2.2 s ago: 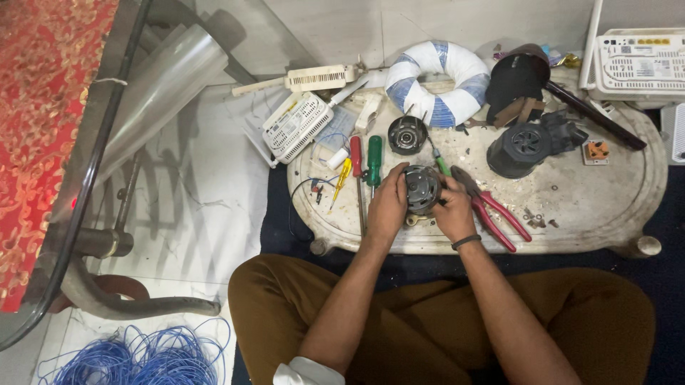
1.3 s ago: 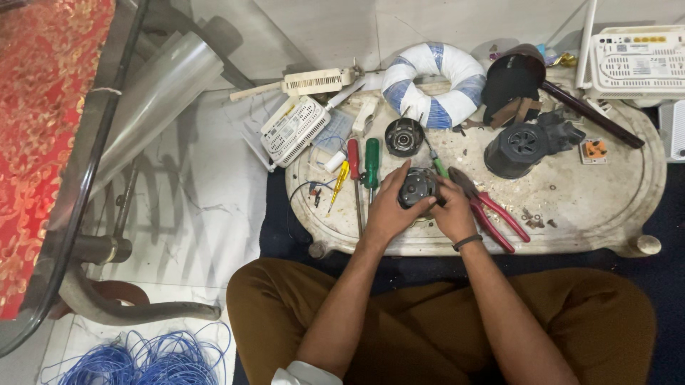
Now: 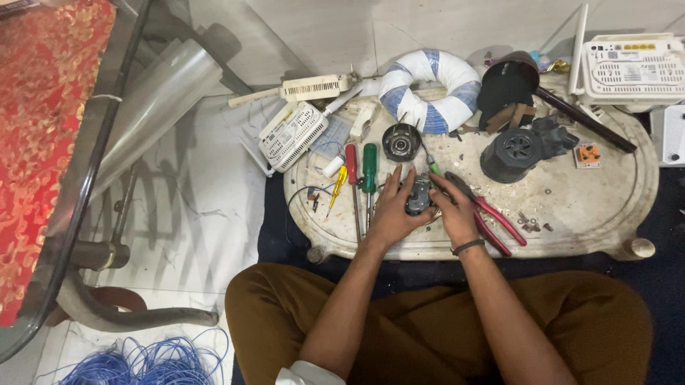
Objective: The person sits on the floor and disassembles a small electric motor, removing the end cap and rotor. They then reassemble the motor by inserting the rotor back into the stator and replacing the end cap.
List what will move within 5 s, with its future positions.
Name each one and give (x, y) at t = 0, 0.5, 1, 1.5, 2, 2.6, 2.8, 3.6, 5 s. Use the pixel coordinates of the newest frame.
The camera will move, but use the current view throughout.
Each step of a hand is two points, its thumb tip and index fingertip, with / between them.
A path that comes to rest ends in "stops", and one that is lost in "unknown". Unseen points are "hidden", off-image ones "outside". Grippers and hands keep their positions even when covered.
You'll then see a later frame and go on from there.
electric motor body with brass flange: (418, 196) (420, 197) (420, 199) (420, 200) (425, 183) (417, 187) (417, 186) (417, 195) (411, 189)
left hand: (435, 215)/(413, 167) (431, 214)/(401, 169) (404, 194)/(393, 183) (406, 193)/(387, 187) (425, 197)/(397, 152) (413, 199)/(396, 163) (413, 196)/(398, 170) (405, 201)/(411, 178) (403, 184)/(405, 175)
right hand: (432, 192)/(430, 176) (435, 191)/(435, 177) (427, 195)/(437, 177) (428, 196)/(436, 175) (440, 188)/(449, 164) (429, 194)/(423, 179) (430, 193)/(424, 181) (420, 214)/(433, 177) (432, 197)/(424, 183)

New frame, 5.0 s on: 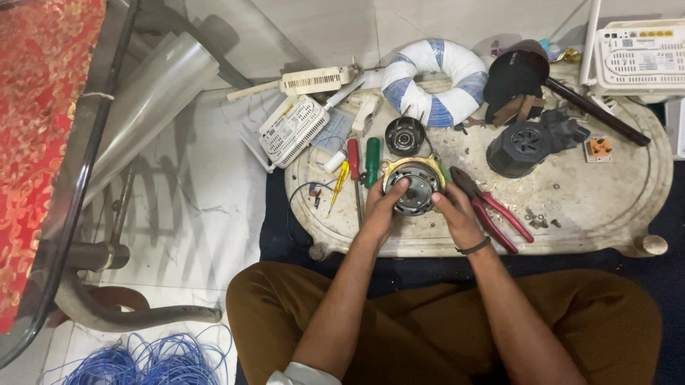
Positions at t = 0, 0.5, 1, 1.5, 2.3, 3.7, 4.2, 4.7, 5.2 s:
left hand: (405, 182)/(407, 172) (404, 184)/(406, 168) (400, 182)/(405, 169) (398, 180)/(406, 171) (401, 177)/(408, 171) (402, 178)/(407, 168) (399, 175)/(408, 169) (389, 170)/(409, 176) (391, 171)/(407, 169)

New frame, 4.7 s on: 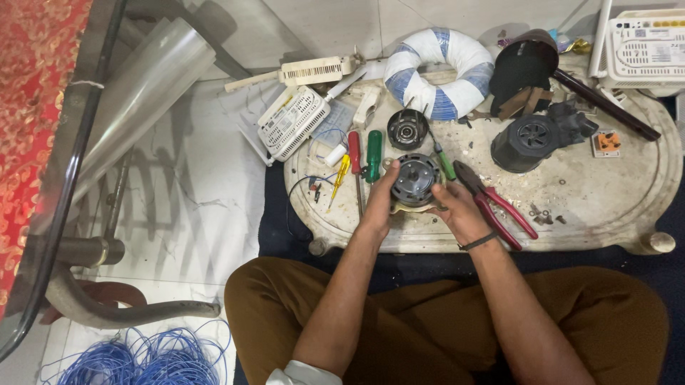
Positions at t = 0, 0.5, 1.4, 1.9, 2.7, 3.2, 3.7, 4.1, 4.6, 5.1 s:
left hand: (393, 163)/(413, 170) (394, 164)/(411, 162) (403, 177)/(410, 156) (407, 180)/(415, 154) (408, 178)/(413, 161) (407, 174)/(412, 160) (406, 174)/(408, 146) (404, 166)/(409, 145) (402, 170)/(409, 149) (402, 169)/(409, 151)
right hand: (437, 184)/(424, 182) (433, 197)/(421, 175) (442, 201)/(429, 164) (445, 203)/(429, 167) (449, 194)/(428, 168) (445, 197)/(430, 164) (448, 197)/(433, 166) (450, 189)/(431, 168) (446, 192)/(428, 165) (436, 203)/(430, 171)

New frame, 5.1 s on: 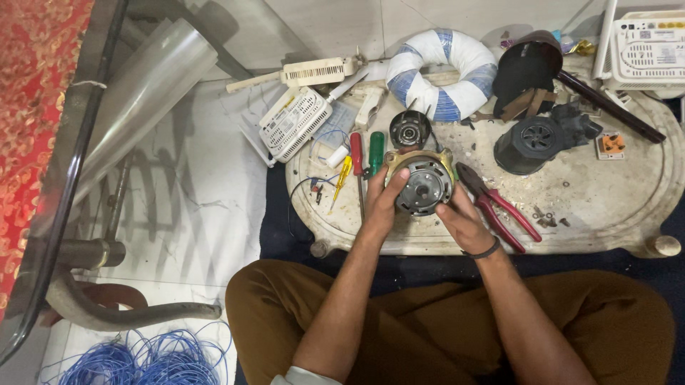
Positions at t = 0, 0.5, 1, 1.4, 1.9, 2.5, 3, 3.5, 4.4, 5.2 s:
electric motor body with brass flange: (421, 183) (421, 182) (421, 184) (423, 183) (423, 184) (423, 183) (422, 183) (424, 184) (437, 182) (425, 179)
left hand: (405, 172)/(412, 154) (401, 174)/(412, 156) (401, 170)/(412, 157) (401, 178)/(413, 158) (402, 175)/(415, 153) (401, 171)/(413, 162) (401, 169)/(398, 163) (414, 174)/(417, 162) (439, 218)/(435, 151) (430, 207)/(424, 151)
right hand: (439, 205)/(433, 174) (447, 200)/(435, 166) (438, 209)/(433, 173) (451, 198)/(436, 164) (450, 201)/(436, 165) (449, 199)/(436, 165) (449, 195)/(437, 163) (453, 187)/(433, 167) (460, 175)/(450, 165) (462, 173)/(440, 172)

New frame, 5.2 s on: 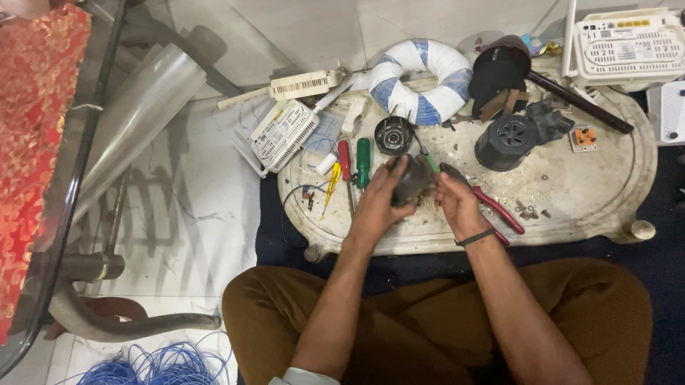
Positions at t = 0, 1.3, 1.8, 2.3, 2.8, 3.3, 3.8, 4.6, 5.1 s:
electric motor body with brass flange: (410, 181) (352, 164) (334, 164) (339, 162) (329, 161) (331, 161) (333, 161) (334, 159) (344, 161)
black round motor end cap with bearing: (393, 136) (393, 136) (394, 138) (395, 144) (401, 186) (402, 186) (406, 191) (429, 157) (422, 158)
left hand: (416, 207)/(407, 153) (325, 176)/(355, 155) (305, 181)/(343, 148) (315, 176)/(345, 148) (308, 178)/(332, 152) (309, 177)/(332, 153) (312, 175)/(333, 151) (312, 174)/(332, 151) (319, 176)/(345, 156)
right hand: (445, 173)/(425, 173) (425, 183)/(436, 160) (392, 166)/(417, 133) (402, 170)/(411, 155) (410, 211)/(423, 195) (413, 211)/(419, 189) (417, 198)/(414, 172) (444, 167)/(447, 148) (425, 179)/(438, 153)

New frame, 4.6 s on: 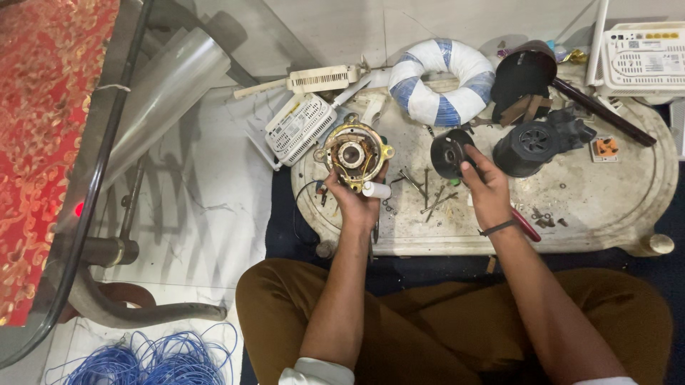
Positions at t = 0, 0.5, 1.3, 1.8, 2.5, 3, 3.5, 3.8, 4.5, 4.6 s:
electric motor body with brass flange: (353, 153) (362, 155) (365, 157) (379, 159) (361, 154) (363, 148) (377, 146) (396, 155) (368, 148) (365, 149)
black round motor end cap with bearing: (452, 154) (443, 155) (441, 149) (441, 156) (438, 154) (426, 164) (412, 187) (428, 189) (421, 177) (424, 177)
left hand: (331, 167)/(351, 145) (336, 170)/(363, 151) (340, 170)/(367, 153) (354, 168)/(384, 153) (338, 167)/(366, 147) (337, 160)/(370, 140) (359, 161)/(359, 139) (387, 172)/(369, 139) (355, 165)/(346, 145) (352, 162)/(342, 144)
right hand: (464, 166)/(466, 147) (442, 177)/(456, 152) (449, 180)/(445, 163) (440, 179)/(454, 167) (432, 192)/(439, 162) (420, 193)/(437, 183) (407, 215)/(425, 181) (410, 210)/(434, 167) (417, 204)/(436, 153) (421, 204)/(436, 155)

